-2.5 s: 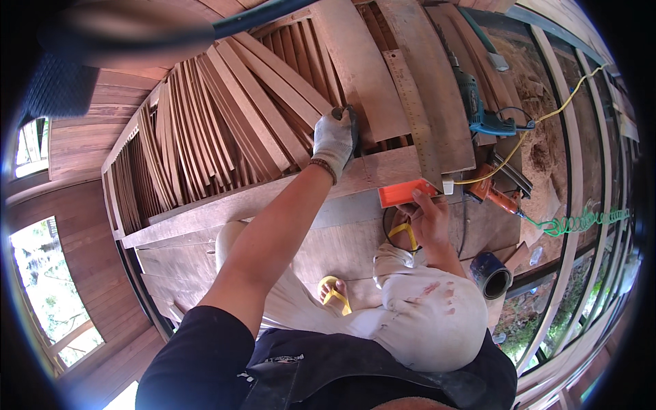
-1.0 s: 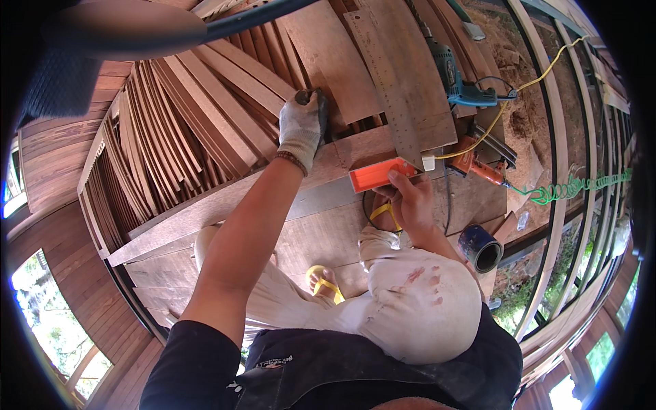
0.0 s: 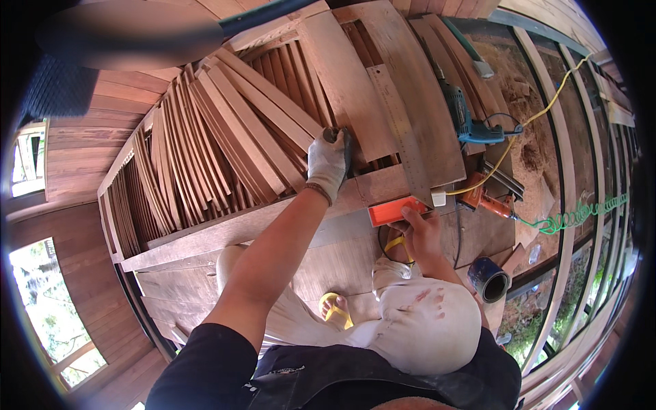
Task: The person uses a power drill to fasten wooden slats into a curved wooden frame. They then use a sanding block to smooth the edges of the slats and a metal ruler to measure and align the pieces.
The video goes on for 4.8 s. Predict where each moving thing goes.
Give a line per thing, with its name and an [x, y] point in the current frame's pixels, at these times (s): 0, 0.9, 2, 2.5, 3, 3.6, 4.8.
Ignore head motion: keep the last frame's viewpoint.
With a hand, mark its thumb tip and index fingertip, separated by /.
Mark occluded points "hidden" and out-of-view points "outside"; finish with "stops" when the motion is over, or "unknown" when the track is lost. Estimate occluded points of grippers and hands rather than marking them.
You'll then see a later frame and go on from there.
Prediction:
metal try square with orange handle: [409, 156] [467, 143] [442, 116] stops
left hand: [341, 132]/[339, 137] [354, 211]/[336, 169] [361, 211]/[342, 166] [362, 216]/[346, 166] [364, 219]/[351, 170] [363, 216]/[349, 173] [369, 211]/[352, 169]
right hand: [406, 209]/[404, 196] [460, 184]/[461, 176] [391, 121]/[396, 116] [388, 131]/[397, 119] [389, 132]/[398, 122] [385, 134]/[396, 118] [378, 132]/[392, 119]

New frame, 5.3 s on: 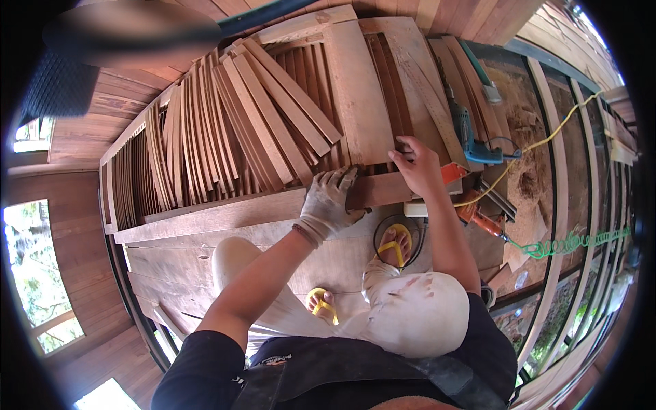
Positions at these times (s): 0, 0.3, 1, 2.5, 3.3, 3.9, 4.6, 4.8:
metal try square with orange handle: [447, 131] [447, 131] [453, 149] [361, 176] [321, 163] [300, 154] [321, 156] [323, 160]
left hand: [363, 211]/[352, 166] [361, 210]/[351, 166] [359, 211]/[351, 166] [342, 233]/[349, 206] [288, 194]/[292, 182] [270, 176]/[275, 172] [274, 183]/[279, 175] [306, 202]/[302, 178]
right hand: [389, 152]/[397, 139] [392, 154]/[397, 144] [461, 167]/[467, 159] [379, 208]/[390, 184] [428, 246]/[439, 238] [419, 237]/[434, 229] [402, 285]/[406, 286] [395, 290]/[398, 291]

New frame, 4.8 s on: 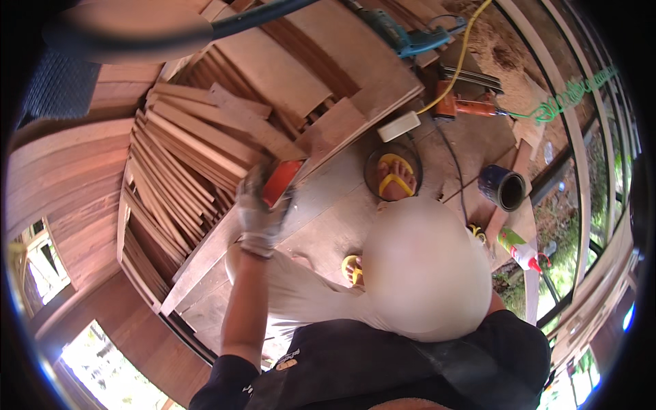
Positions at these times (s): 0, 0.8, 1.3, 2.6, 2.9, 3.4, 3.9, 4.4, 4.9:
metal try square with orange handle: [272, 137] [342, 112] [330, 101] [333, 102] [329, 96] [328, 90] stops
left hand: [278, 184]/[262, 165] [359, 168]/[345, 136] [355, 166]/[345, 127] [353, 166]/[344, 127] [355, 168]/[348, 127] [360, 166]/[350, 123] stops
right hand: [423, 222]/[427, 221] [366, 147]/[360, 145] [362, 140]/[358, 138] [362, 142]/[360, 142] [365, 139]/[359, 136] [368, 138]/[363, 131] stops

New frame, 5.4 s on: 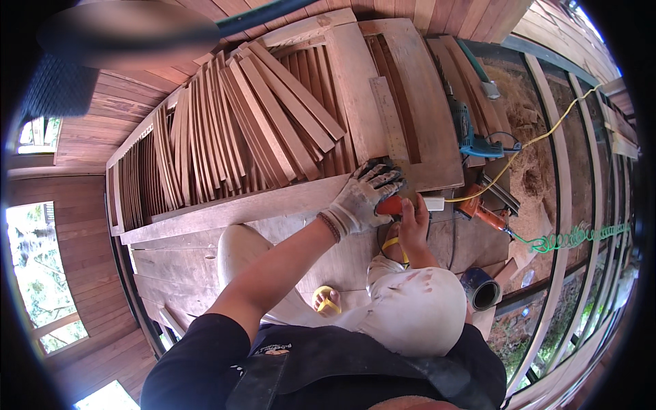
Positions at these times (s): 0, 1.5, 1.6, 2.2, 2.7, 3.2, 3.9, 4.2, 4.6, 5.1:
metal try square with orange handle: [396, 146] [275, 140] [278, 148] [290, 146] [291, 160] [291, 160] [288, 152] [286, 150] [288, 138] [327, 141]
long reddish wooden plank: [505, 275] [441, 325] [444, 321] [508, 312] [427, 118] [408, 104] [411, 120] [416, 119] [414, 110] [395, 116]
left hand: [386, 216]/[401, 181] [280, 185]/[278, 160] [286, 188]/[284, 165] [292, 196]/[291, 172] [366, 183]/[365, 156] [366, 188]/[364, 158] [302, 192]/[288, 161] [294, 203]/[283, 167] [307, 198]/[294, 159] [341, 195]/[336, 158]
right hand: [404, 199]/[402, 192] [417, 320]/[437, 323] [421, 325]/[440, 328] [445, 335]/[466, 342] [435, 158]/[448, 145] [415, 124]/[425, 116] [436, 168]/[450, 162] [433, 198]/[429, 197] [434, 203]/[432, 196] [400, 199]/[399, 194]

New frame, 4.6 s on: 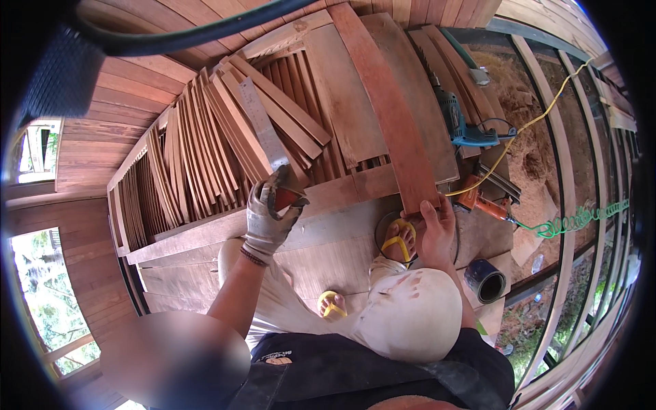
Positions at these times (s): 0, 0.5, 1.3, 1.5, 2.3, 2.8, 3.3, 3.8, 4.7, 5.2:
metal try square with orange handle: [274, 149] [313, 147] [352, 163] [353, 164] [356, 173] [358, 171] [358, 168] [360, 166] [362, 152] [358, 151]
long reddish wooden plank: [394, 108] [363, 114] [368, 114] [366, 112] [373, 118] [371, 117] [372, 115] [372, 113] [372, 94] [367, 99]
left hand: [299, 207]/[281, 169] [332, 201]/[322, 165] [353, 224]/[357, 197] [357, 222]/[360, 200] [357, 227]/[358, 195] [360, 224]/[353, 187] [363, 225]/[355, 186] [359, 227]/[356, 185] [375, 222]/[367, 181] [371, 222]/[366, 183]
right hand: [427, 201]/[425, 193] [393, 199]/[392, 193] [392, 198]/[393, 193] [392, 199]/[392, 194] [375, 217]/[371, 210] [373, 216]/[372, 210] [376, 218]/[374, 210] [385, 208]/[382, 202] [394, 199]/[396, 186] [384, 205]/[384, 189]

